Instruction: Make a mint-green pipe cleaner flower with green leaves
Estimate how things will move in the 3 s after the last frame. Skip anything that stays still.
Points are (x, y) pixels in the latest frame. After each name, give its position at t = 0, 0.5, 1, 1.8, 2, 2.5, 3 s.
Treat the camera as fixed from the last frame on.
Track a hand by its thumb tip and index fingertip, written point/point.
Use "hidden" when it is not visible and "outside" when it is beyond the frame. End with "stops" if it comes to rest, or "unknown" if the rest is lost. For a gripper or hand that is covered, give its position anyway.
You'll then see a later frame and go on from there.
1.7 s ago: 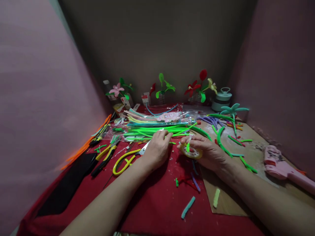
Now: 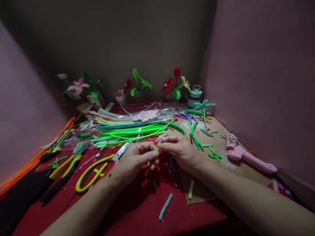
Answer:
small green pipe cleaner leaf: (158, 149) (156, 153) (159, 149) (160, 151) (159, 151) (160, 150) (166, 144)
left hand: (160, 153)/(157, 159) (158, 159)/(153, 164) (163, 164)/(158, 167) (162, 166)/(158, 170) (162, 166)/(157, 170) (163, 166)/(158, 171) (148, 155)/(148, 156)
right hand: (159, 145)/(158, 146) (157, 149)/(157, 150) (161, 143)/(159, 142) (162, 145)/(160, 144) (161, 145)/(159, 144) (162, 144)/(160, 144) (166, 139)/(163, 137)

